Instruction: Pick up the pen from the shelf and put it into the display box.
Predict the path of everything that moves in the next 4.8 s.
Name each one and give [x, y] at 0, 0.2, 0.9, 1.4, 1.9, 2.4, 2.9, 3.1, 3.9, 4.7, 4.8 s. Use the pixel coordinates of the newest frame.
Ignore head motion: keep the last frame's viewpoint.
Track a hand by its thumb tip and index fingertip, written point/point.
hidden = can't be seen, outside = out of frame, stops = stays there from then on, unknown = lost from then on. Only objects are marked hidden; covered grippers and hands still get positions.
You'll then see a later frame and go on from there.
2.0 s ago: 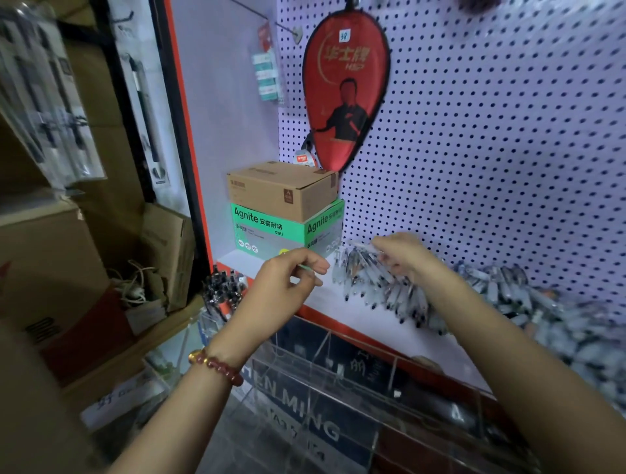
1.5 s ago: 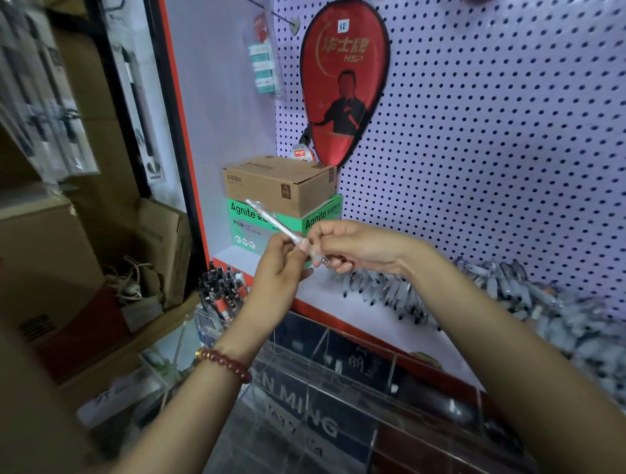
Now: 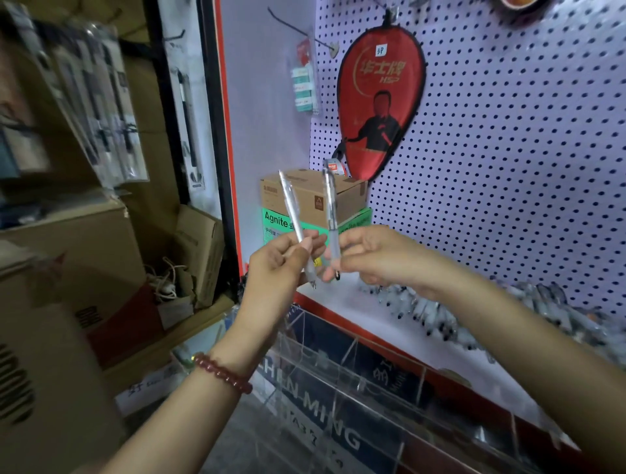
clear gel pen: [297, 228] [297, 233] [313, 287] [300, 323] [302, 329] [302, 331] [306, 348] hidden hidden hidden hidden
clear gel pen: [332, 223] [305, 236] [321, 284] [306, 320] [308, 329] [308, 331] [312, 348] hidden hidden hidden hidden
clear gel pen: hidden hidden hidden hidden hidden hidden hidden [391, 279] [327, 243] [324, 264] [325, 265]
left hand: [306, 240]/[319, 235] [307, 250]/[318, 246] [301, 282]/[306, 267] [289, 282]/[301, 272] [291, 282]/[302, 270] [303, 280]/[303, 266] [328, 272]/[345, 269] [347, 277]/[365, 274] [334, 245]/[347, 236] [330, 267]/[342, 267] [330, 270]/[343, 269]
right hand: [330, 267]/[319, 260] [310, 279]/[316, 284] [306, 259]/[315, 265] [295, 312]/[312, 311] [295, 310]/[303, 309] [303, 320]/[300, 296] [395, 291]/[397, 277] [395, 282]/[405, 281] [366, 266]/[369, 274] [399, 282]/[407, 277] [411, 280]/[410, 277]

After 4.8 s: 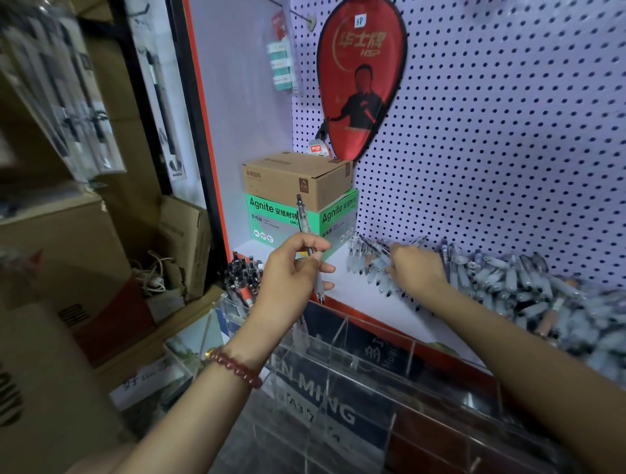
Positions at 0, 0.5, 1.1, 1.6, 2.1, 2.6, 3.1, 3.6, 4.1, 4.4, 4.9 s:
clear gel pen: [311, 247] [310, 248] [291, 227] [312, 227] [307, 284] [299, 315] [301, 330] [302, 329] hidden hidden hidden
clear gel pen: [377, 250] [387, 222] [283, 222] [321, 228] [315, 284] [305, 315] [308, 330] [308, 329] hidden hidden hidden
left hand: [316, 252]/[329, 250] [313, 247]/[330, 246] [299, 219]/[307, 222] [321, 247]/[305, 202] [288, 278]/[298, 254] [276, 290]/[291, 265] [295, 273]/[295, 274] [285, 287]/[297, 276] [290, 261]/[298, 247] [315, 257]/[326, 246] [334, 238]/[350, 228]
right hand: [398, 259]/[398, 256] [392, 237]/[397, 242] [302, 272]/[304, 273] [308, 200]/[311, 215] [299, 259]/[312, 270] [281, 301]/[293, 304] [276, 319]/[298, 311] [287, 307]/[295, 300] [387, 242]/[384, 246] [404, 248]/[405, 255] [405, 220]/[400, 221]

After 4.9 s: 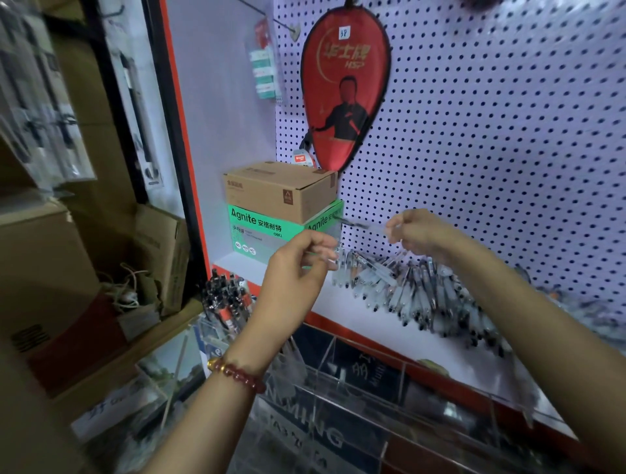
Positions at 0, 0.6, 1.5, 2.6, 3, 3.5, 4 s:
clear gel pen: [370, 228] [300, 243] [293, 266] [306, 245] [301, 285] [299, 322] [286, 337]
clear gel pen: hidden hidden [394, 233] [318, 248] [309, 285] [308, 325] [294, 339]
left hand: [320, 254]/[338, 244] [310, 238]/[316, 222] [297, 257]/[305, 238] [308, 278]/[292, 211] [262, 279]/[272, 276] [283, 317]/[276, 273] [262, 323]/[279, 285]
right hand: [392, 233]/[387, 234] [382, 255]/[391, 266] [413, 241]/[398, 255] [294, 239]/[295, 255] [287, 268]/[310, 280] [288, 311]/[300, 310] [283, 351]/[283, 323]

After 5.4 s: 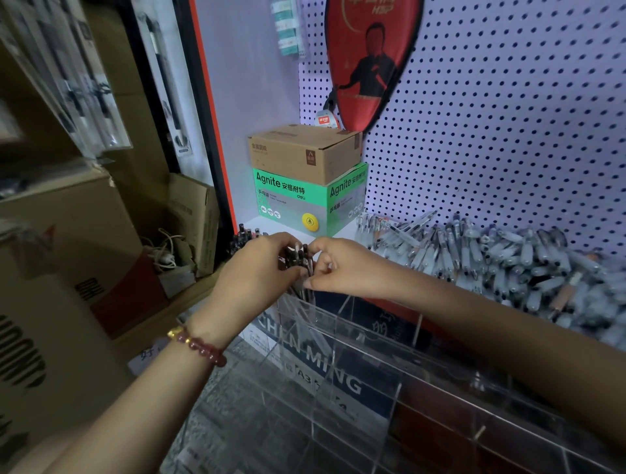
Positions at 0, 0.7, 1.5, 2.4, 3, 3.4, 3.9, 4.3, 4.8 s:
clear gel pen: hidden hidden [315, 200] [285, 191] [303, 234] [296, 224] [331, 238] [348, 259] [318, 289]
clear gel pen: hidden hidden hidden [368, 218] [322, 212] [312, 219] [342, 242] [354, 262] [325, 290]
left hand: [303, 270]/[302, 247] [315, 233]/[324, 223] [316, 194]/[331, 179] [286, 193]/[302, 189] [310, 184]/[332, 200] [317, 216]/[320, 206] [336, 282]/[330, 221] [316, 279]/[315, 224] [313, 285]/[312, 225]
right hand: [300, 284]/[302, 253] [415, 230]/[417, 235] [334, 218]/[329, 227] [368, 222]/[365, 227] [318, 243]/[332, 241] [328, 212]/[332, 214] [333, 216]/[327, 224] [352, 233]/[349, 245] [318, 284]/[317, 270]

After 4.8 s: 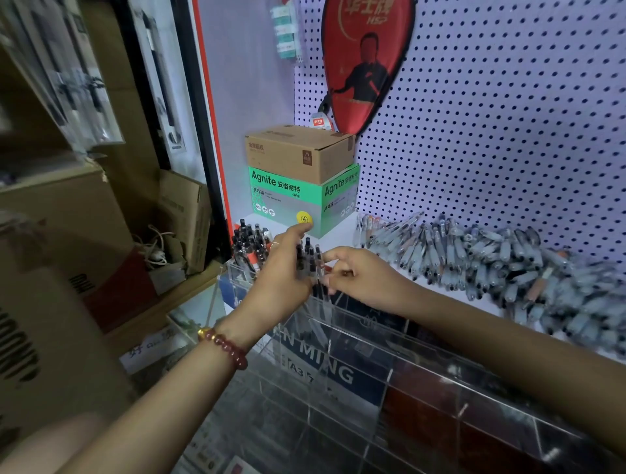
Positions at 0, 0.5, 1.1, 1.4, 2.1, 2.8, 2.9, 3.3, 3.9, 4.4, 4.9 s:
clear gel pen: hidden hidden hidden hidden hidden hidden hidden hidden [392, 204] [379, 211] [344, 203]
left hand: [310, 278]/[310, 221] [295, 276]/[321, 215] [312, 255]/[314, 231] [310, 258]/[316, 234] [320, 239]/[322, 218] [343, 230]/[352, 238] [343, 229]/[353, 238] [348, 225]/[356, 234] [381, 201]/[382, 196] [386, 188]/[396, 182] [361, 183]/[371, 178]
right hand: [315, 277]/[315, 264] [297, 283]/[315, 276] [316, 263]/[310, 269] [312, 266]/[313, 263] [328, 256]/[327, 243] [396, 236]/[382, 230] [398, 233]/[385, 230] [399, 238]/[394, 233] [391, 205]/[390, 209] [398, 217]/[395, 223] [388, 230]/[372, 231]

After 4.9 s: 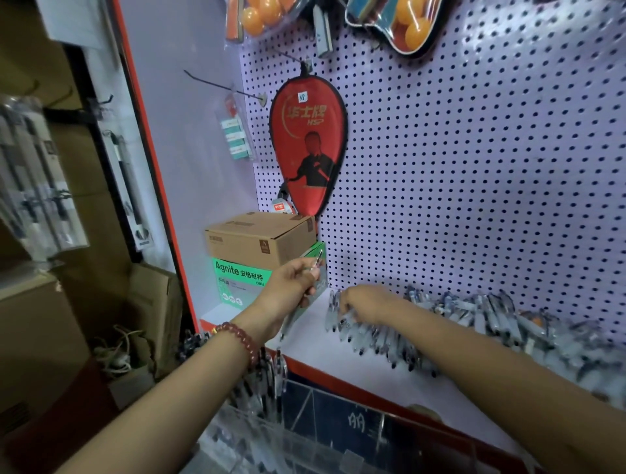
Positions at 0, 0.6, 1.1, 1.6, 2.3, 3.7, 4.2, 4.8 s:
clear gel pen: [301, 294] [295, 277] [258, 343] [286, 330] [310, 355] hidden hidden hidden
clear gel pen: hidden [302, 282] [268, 314] [298, 325] [316, 352] hidden hidden hidden
left hand: [316, 271]/[326, 264] [315, 245]/[320, 256] [283, 306]/[268, 291] [301, 352]/[297, 301] [268, 396]/[278, 327] [274, 374]/[275, 357] [275, 372]/[275, 364] [268, 355]/[266, 354]
right hand: [359, 309]/[344, 312] [304, 294]/[298, 278] [278, 310]/[264, 295] [279, 308]/[278, 324] [311, 316]/[320, 340] [257, 401]/[268, 385] [254, 401]/[270, 382] [293, 351]/[282, 341]

